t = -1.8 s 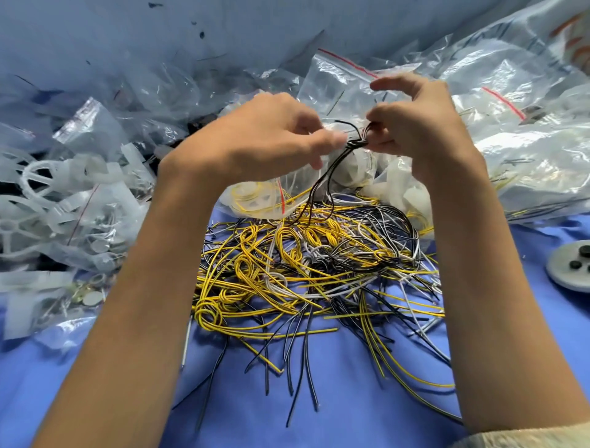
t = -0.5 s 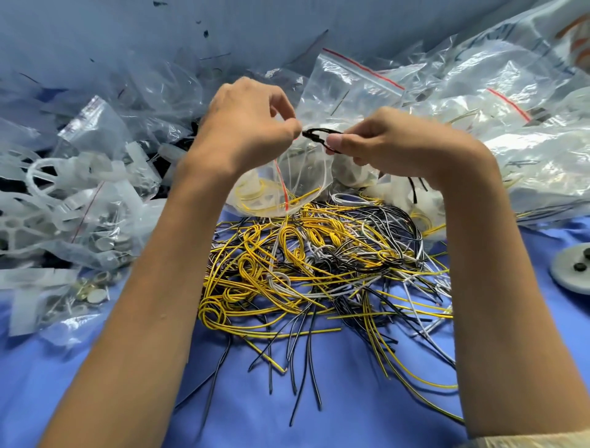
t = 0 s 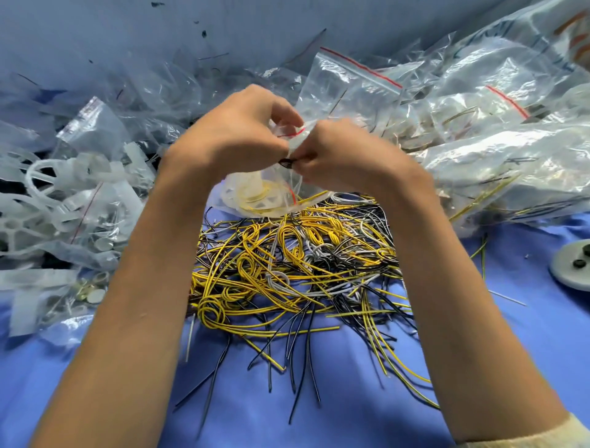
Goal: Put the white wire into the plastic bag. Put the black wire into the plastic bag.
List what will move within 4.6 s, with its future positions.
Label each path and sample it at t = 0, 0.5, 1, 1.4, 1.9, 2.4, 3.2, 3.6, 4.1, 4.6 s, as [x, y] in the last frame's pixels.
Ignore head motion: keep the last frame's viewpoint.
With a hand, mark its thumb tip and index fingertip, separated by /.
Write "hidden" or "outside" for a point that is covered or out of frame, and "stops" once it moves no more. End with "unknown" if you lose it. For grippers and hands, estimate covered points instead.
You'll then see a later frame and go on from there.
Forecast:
clear zip bag with wires and white parts: [267, 190] [264, 191] [270, 191] [271, 191] [278, 199] [274, 195] [267, 174] [266, 183] [283, 195] [279, 193]
black wire bundle: [287, 163] [281, 177] [275, 190] [271, 199] [269, 208] [263, 202] [253, 193] [256, 197] [267, 209] [265, 206]
white wire bundle: [280, 280] [280, 280] [280, 280] [280, 280] [280, 280] [280, 280] [291, 281] [291, 225] [319, 168] [280, 173]
left hand: [289, 143]/[309, 130] [281, 136]/[321, 121] [278, 136]/[322, 122] [285, 136]/[326, 129] [297, 158]/[321, 149] [261, 137]/[292, 142] [246, 132]/[272, 129] [267, 134]/[295, 132] [317, 155]/[302, 175] [289, 133]/[288, 157]
right hand: [297, 158]/[289, 166] [273, 179]/[267, 171] [252, 177]/[248, 160] [270, 204]/[273, 200] [295, 210]/[271, 201] [279, 187]/[289, 185] [276, 252]/[271, 248] [294, 188]/[295, 185] [330, 130]/[330, 134] [262, 177]/[317, 184]

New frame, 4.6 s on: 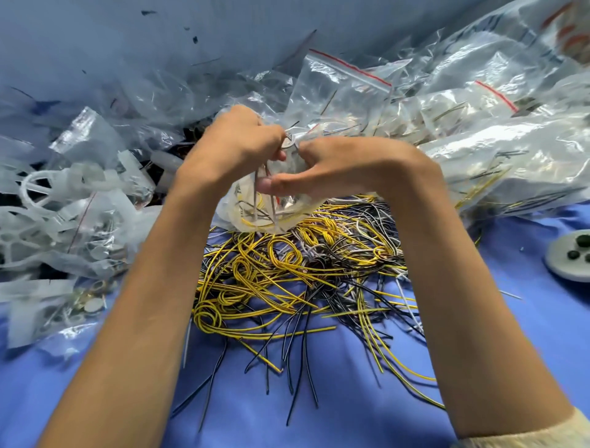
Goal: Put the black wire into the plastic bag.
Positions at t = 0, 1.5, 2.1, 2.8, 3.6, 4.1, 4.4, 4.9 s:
clear zip bag with wires and white parts: [272, 196] [273, 194] [256, 193] [263, 191] [262, 192] [261, 195] [262, 193] [267, 195]
white wire bundle: [271, 176] [294, 162] [277, 159] [260, 206] [245, 207] [243, 210] [243, 210] hidden
left hand: [279, 136]/[279, 159] [293, 150]/[286, 164] [263, 126]/[297, 130] [271, 130]/[301, 142] [273, 133]/[304, 145] [269, 130]/[301, 143] [273, 132]/[301, 144] [286, 139]/[310, 148]
right hand: [252, 180]/[308, 185] [291, 147]/[309, 177] [271, 150]/[270, 162] [261, 197]/[259, 198] [255, 217]/[273, 210] [276, 184]/[278, 194] [262, 203]/[273, 200] [272, 217]/[287, 216]

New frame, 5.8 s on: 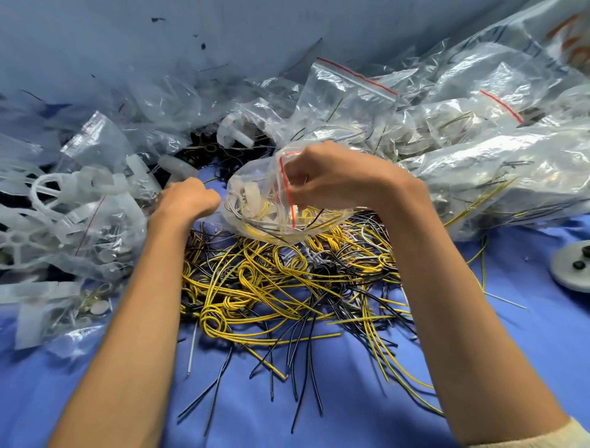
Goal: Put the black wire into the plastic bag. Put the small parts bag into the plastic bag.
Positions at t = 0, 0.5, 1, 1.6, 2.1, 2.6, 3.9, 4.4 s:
clear zip bag with wires and white parts: [275, 201] [278, 200] [278, 201] [279, 200] [281, 199] [285, 200] [286, 205] [296, 185]
small black plastic ring: hidden hidden hidden hidden hidden [319, 157] [310, 215] hidden
left hand: [201, 200]/[192, 198] [208, 199]/[189, 198] [207, 198]/[188, 195] [200, 199]/[188, 197] [196, 197]/[203, 195] [325, 153]/[333, 141] [302, 178]/[308, 177] [287, 140]/[310, 120]
right hand: [276, 191]/[292, 204] [277, 187]/[293, 201] [279, 187]/[288, 199] [277, 186]/[284, 197] [285, 183]/[285, 193] [319, 160]/[307, 166] [311, 161]/[312, 174] [306, 169]/[296, 107]

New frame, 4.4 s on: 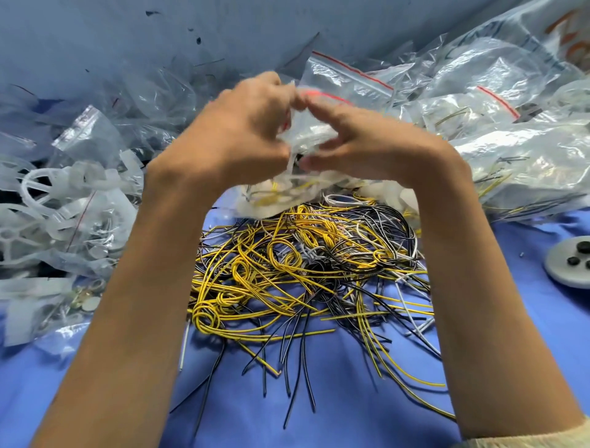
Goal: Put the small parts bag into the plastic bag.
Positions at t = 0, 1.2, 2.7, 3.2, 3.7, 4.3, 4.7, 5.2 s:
clear zip bag with wires and white parts: [290, 180] [271, 200] [281, 202] [279, 199] [280, 200] [287, 199] [275, 201] [275, 199]
small black plastic ring: hidden [270, 210] [284, 210] stops
small zip bag of metal parts: [96, 230] [96, 230] [96, 230] [96, 230] [96, 230] [96, 230] [96, 230] [128, 239]
left hand: [280, 134]/[304, 113] [295, 136]/[329, 131] [243, 211]/[247, 186] [245, 209]/[245, 183] [260, 194]/[260, 176] [272, 196]/[273, 185] [223, 173]/[227, 148] [154, 231]/[178, 205]
right hand: [300, 164]/[290, 101] [302, 187]/[293, 172] [316, 224]/[312, 162] [317, 222]/[315, 182] [309, 216]/[318, 194] [306, 213]/[318, 197] [308, 210]/[320, 197] [307, 209]/[316, 191]

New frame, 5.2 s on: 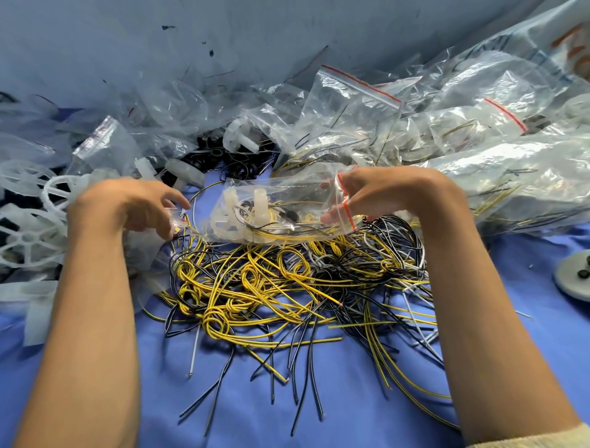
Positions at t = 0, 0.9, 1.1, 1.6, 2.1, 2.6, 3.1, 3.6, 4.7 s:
small zip bag of metal parts: [143, 245] [197, 210] [258, 194] [311, 162] [309, 155] [308, 130] [297, 128] [306, 123] [296, 191]
left hand: [166, 236]/[189, 211] [227, 169]/[228, 169] [271, 146]/[269, 139] [316, 144]/[302, 123] [315, 203]/[300, 178] [300, 175]/[294, 158] [306, 184]/[306, 166] [304, 162]/[305, 147] [318, 190]/[314, 166]
right hand: [316, 218]/[324, 200] [328, 142]/[325, 152] [278, 174]/[290, 171] [302, 134]/[310, 161] [290, 150]/[310, 139] [298, 158]/[295, 157] [310, 186]/[300, 169] [306, 170]/[306, 175] [304, 159]/[309, 158]

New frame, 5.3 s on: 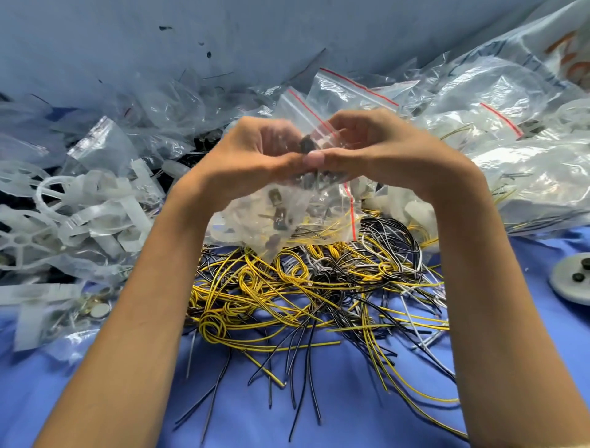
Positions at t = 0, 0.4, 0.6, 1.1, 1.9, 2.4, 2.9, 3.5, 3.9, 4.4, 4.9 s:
small zip bag of metal parts: [290, 177] [301, 167] [300, 170] [300, 169] [296, 173] [300, 167] [304, 176] [316, 150] [320, 134] [302, 130] [311, 102]
left hand: [318, 165]/[315, 160] [322, 166]/[315, 149] [308, 160]/[310, 150] [307, 157]/[306, 148] [320, 158]/[319, 147] [320, 155]/[314, 148] [321, 170]/[324, 167] [313, 150]/[308, 144] [303, 121]/[320, 132] [283, 86]/[301, 108] [297, 108]/[258, 80]
right hand: [309, 162]/[309, 153] [314, 187]/[315, 162] [312, 172]/[315, 160] [310, 149]/[318, 156] [318, 124]/[309, 150] [313, 140]/[310, 148] [314, 137]/[324, 147] [332, 114]/[336, 90] [342, 92]/[323, 123] [321, 146]/[319, 99] [345, 98]/[384, 11]

